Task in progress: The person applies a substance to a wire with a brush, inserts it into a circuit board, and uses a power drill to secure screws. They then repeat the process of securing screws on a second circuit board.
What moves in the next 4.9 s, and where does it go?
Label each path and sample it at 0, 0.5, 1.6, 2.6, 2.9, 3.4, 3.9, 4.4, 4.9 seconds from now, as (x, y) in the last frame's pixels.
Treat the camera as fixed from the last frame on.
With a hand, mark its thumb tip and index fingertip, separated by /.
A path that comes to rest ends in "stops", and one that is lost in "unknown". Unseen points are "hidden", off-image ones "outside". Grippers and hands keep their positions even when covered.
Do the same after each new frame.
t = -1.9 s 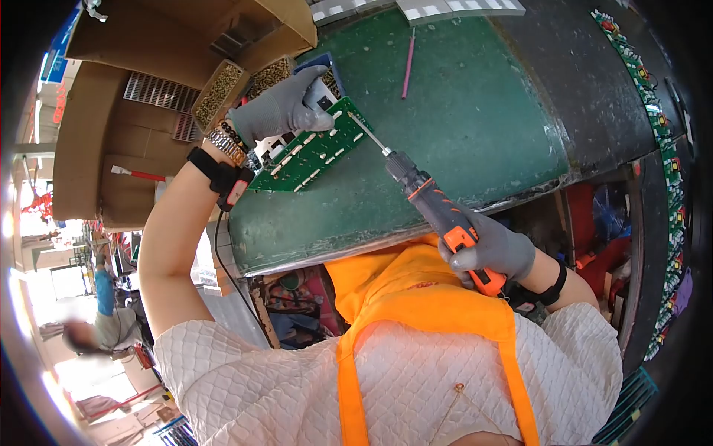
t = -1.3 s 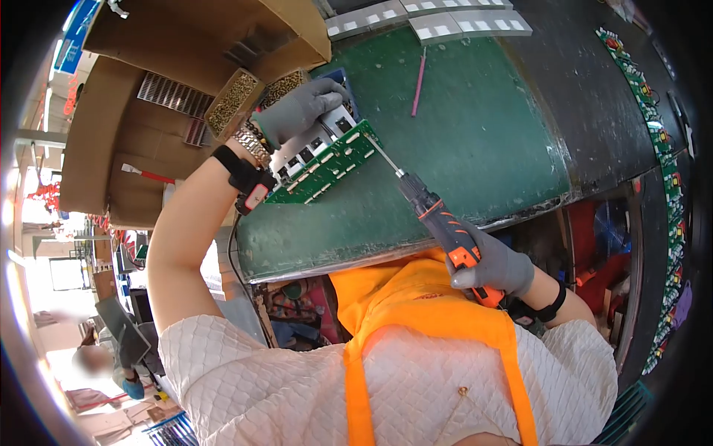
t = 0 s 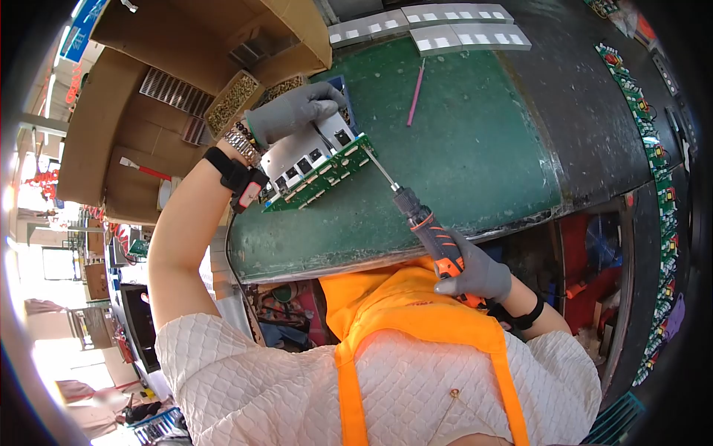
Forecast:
orange and gray power drill: (432, 237) (433, 236) (435, 237) (439, 242) (446, 253) (447, 249) (447, 246) stops
green circuit board with heat sinks: (314, 163) (315, 160) (314, 162) (319, 165) (325, 180) (326, 180) (323, 179) (324, 180) (320, 175)
left hand: (336, 106)/(340, 107) (334, 104)/(336, 105) (335, 116)/(343, 109) (336, 123)/(342, 117) (341, 133)/(348, 123) (341, 131)/(349, 123) stops
right hand: (436, 291)/(435, 234) (438, 292)/(432, 236) (443, 293)/(434, 242) (443, 298)/(440, 245) (445, 307)/(444, 252) (445, 304)/(445, 245) (444, 302)/(445, 244) stops

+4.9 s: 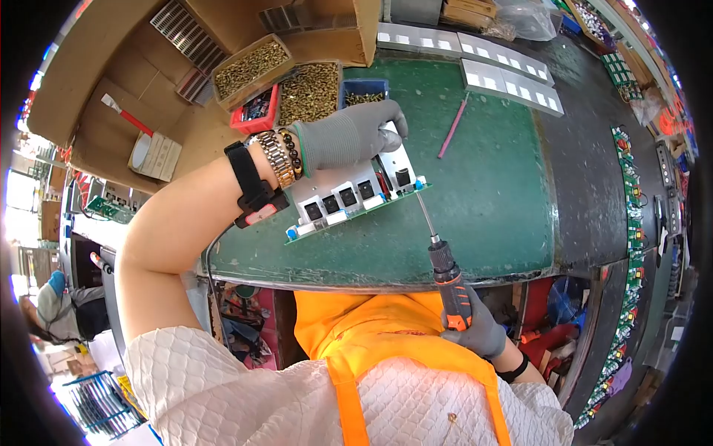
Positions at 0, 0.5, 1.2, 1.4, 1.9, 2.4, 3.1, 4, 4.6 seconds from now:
orange and gray power drill: (450, 285) (450, 286) (458, 290) (459, 288) (457, 286) (431, 179) (425, 164) (433, 174) (433, 180)
green circuit board with heat sinks: (351, 190) (347, 179) (339, 179) (339, 178) (338, 179) (337, 187) (342, 176) (342, 176) (337, 180)
left hand: (395, 144)/(397, 136) (395, 141)/(393, 135) (405, 168)/(390, 138) (406, 168)/(389, 137) (405, 165)/(393, 135) (396, 167)/(401, 111) (314, 99)/(309, 94) (338, 18)/(344, 30) (391, 147)/(385, 119)
right hand: (438, 341)/(447, 287) (443, 346)/(450, 285) (458, 338)/(451, 307) (458, 338)/(449, 305) (460, 335)/(446, 309) (420, 245)/(428, 167) (415, 226)/(427, 153) (427, 238)/(426, 165) (429, 243)/(425, 165)

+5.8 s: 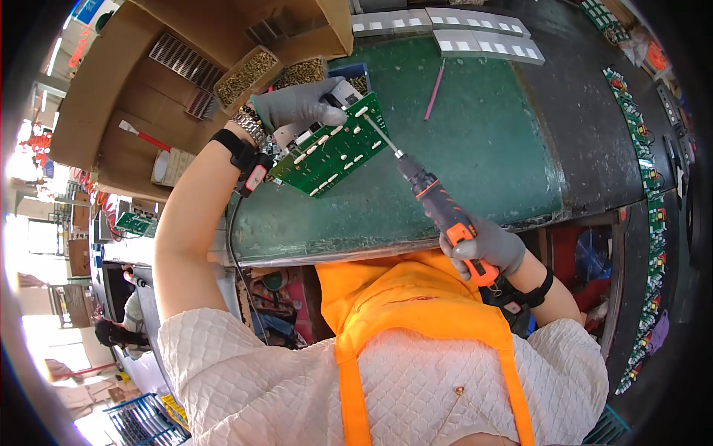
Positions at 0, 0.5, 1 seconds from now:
orange and gray power drill: (439, 210) (438, 212) (432, 223)
right hand: (454, 257)/(438, 232) (450, 259)/(439, 231) (442, 266)/(431, 249)

